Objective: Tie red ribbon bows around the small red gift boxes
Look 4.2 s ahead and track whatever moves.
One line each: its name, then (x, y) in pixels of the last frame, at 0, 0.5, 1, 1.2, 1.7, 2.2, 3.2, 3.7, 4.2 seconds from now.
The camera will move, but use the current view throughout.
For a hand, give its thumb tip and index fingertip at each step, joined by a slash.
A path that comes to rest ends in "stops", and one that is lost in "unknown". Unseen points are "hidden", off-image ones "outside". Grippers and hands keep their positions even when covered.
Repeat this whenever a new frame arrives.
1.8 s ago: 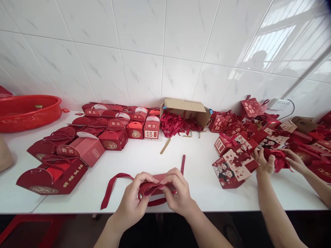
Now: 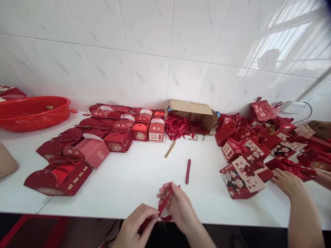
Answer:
long red ribbon: (163, 205) (160, 191) (173, 200) (175, 204) (196, 205) (198, 202) (195, 197) stops
dark red gift box with cord handles and gold emblem: (59, 178) (59, 178) (104, 196) (124, 200) (169, 184) (169, 185) (169, 185) (170, 185) (184, 182)
left hand: (154, 217)/(158, 217) (86, 195)/(81, 187) (96, 203)/(86, 183) (117, 214)/(115, 184) (161, 199)/(164, 193) (152, 205)/(160, 206) (163, 175)/(167, 172) (164, 176)/(164, 164) (149, 179)/(148, 173)
right hand: (175, 180)/(165, 187) (197, 174)/(196, 173) (204, 178)/(203, 178) (201, 177)/(200, 184) (204, 182)/(203, 181) (202, 186)/(200, 185) (201, 184)/(193, 183) (183, 199)/(193, 171) (189, 203)/(202, 171)

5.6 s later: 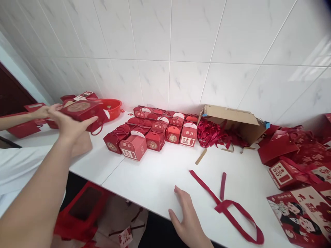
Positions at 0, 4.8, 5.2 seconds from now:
long red ribbon: (228, 210) (228, 210) (222, 196)
left hand: (103, 120)/(67, 106) (209, 201)/(206, 185) (207, 201)/(209, 187)
right hand: (175, 210)/(176, 189) outside (234, 201)/(225, 191)

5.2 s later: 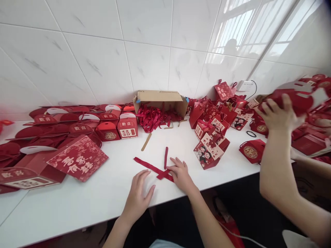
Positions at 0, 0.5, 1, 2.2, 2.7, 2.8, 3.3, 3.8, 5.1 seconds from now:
long red ribbon: (161, 173) (163, 185) (170, 191) stops
red floral gift box with gold characters: (79, 158) (76, 160) (109, 172) (123, 173) (123, 173) (123, 173) (123, 173) (123, 173) (140, 184)
short dark red ribbon strip: (166, 158) (166, 158) (166, 158) (160, 172) (147, 192) (149, 194) (150, 220) (143, 231) (145, 177)
left hand: (150, 185)/(149, 172) (66, 153)/(30, 154) (100, 171)/(100, 170) (139, 191)/(137, 187) (144, 196)/(143, 198) (145, 198)/(144, 200) (143, 210)/(143, 215) (142, 221)/(142, 236) (142, 177)/(145, 175)
right hand: (173, 171)/(166, 167) (184, 163)/(185, 165) (177, 150)/(173, 147) (161, 171)/(158, 174) (149, 200)/(147, 194) (148, 201)/(147, 195) (146, 218)/(148, 214) (141, 245)/(139, 237) (145, 179)/(145, 180)

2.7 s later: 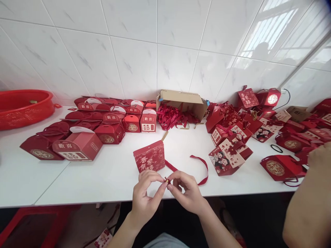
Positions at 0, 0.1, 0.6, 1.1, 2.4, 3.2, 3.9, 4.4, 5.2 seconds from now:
red floral gift box with gold characters: (150, 158) (150, 158) (150, 158) (150, 158) (162, 171) (172, 173) (163, 183) (165, 189) (164, 188)
short dark red ribbon strip: (167, 180) (168, 182) (169, 205) (162, 213) (164, 167) (158, 171) (142, 181) (156, 196) (155, 185)
left hand: (164, 183)/(165, 184) (165, 185)/(166, 186) (163, 194)/(163, 199) (162, 203)/(161, 216) (162, 166)/(165, 165) (158, 171)/(157, 167) (127, 179)/(122, 176) (163, 181)/(162, 182) (154, 186)/(167, 181)
right hand: (169, 187)/(168, 182) (168, 188)/(168, 182) (166, 202)/(169, 199) (161, 223)/(161, 215) (165, 168)/(164, 170) (176, 165)/(183, 166) (168, 183)/(174, 181) (164, 192)/(171, 187) (165, 187)/(172, 183)

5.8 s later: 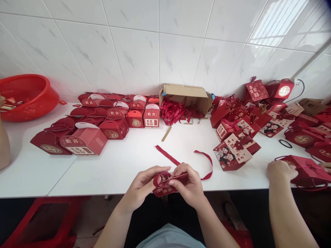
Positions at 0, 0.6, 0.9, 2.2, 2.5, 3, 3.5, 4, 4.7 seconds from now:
long red ribbon: (208, 176) (208, 176) (208, 176) (208, 176) (208, 176) (208, 176) (194, 176) (204, 183) (196, 173)
red floral gift box with gold characters: (169, 185) (168, 180) (167, 180) (167, 177) (215, 117) hidden hidden hidden hidden
pinkish red gift box with rounded flaps: (84, 140) (84, 140) (84, 140) (84, 140) (84, 140) (84, 140) (84, 140) (89, 143) (165, 167)
left hand: (161, 177)/(170, 170) (165, 182)/(169, 181) (163, 182)/(168, 182) (162, 173)/(157, 164) (156, 171)/(144, 152) (155, 178)/(154, 166) (150, 166)/(148, 155) (97, 145)/(79, 139) (164, 180)/(157, 151)
right hand: (170, 181)/(175, 178) (171, 181)/(179, 180) (169, 182)/(168, 171) (171, 179)/(171, 171) (229, 120)/(227, 122) (251, 102)/(252, 96) (166, 152)/(167, 147) (170, 157)/(168, 159) (195, 164)/(194, 164)

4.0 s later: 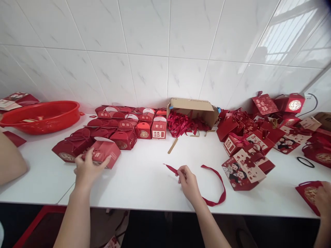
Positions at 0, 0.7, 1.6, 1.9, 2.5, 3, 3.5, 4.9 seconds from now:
long red ribbon: (215, 203) (204, 192) (204, 184) (203, 183) (192, 176) (196, 176) (195, 178) (189, 189)
pinkish red gift box with rounded flaps: (103, 153) (174, 182) (178, 181) (178, 181) (178, 182) (177, 182) (171, 185) (174, 189)
left hand: (110, 155)/(95, 148) (172, 196)/(166, 164) (176, 181)/(181, 177) (178, 181)/(182, 178) (171, 171)/(174, 174) (163, 175)/(165, 169) (154, 178)/(152, 177) (157, 186)/(154, 186)
right hand: (178, 170)/(176, 173) (205, 180)/(203, 180) (209, 174)/(209, 175) (208, 173)/(208, 174) (198, 174)/(197, 168) (200, 167)/(197, 169) (168, 170)/(169, 182) (169, 174)/(173, 186)

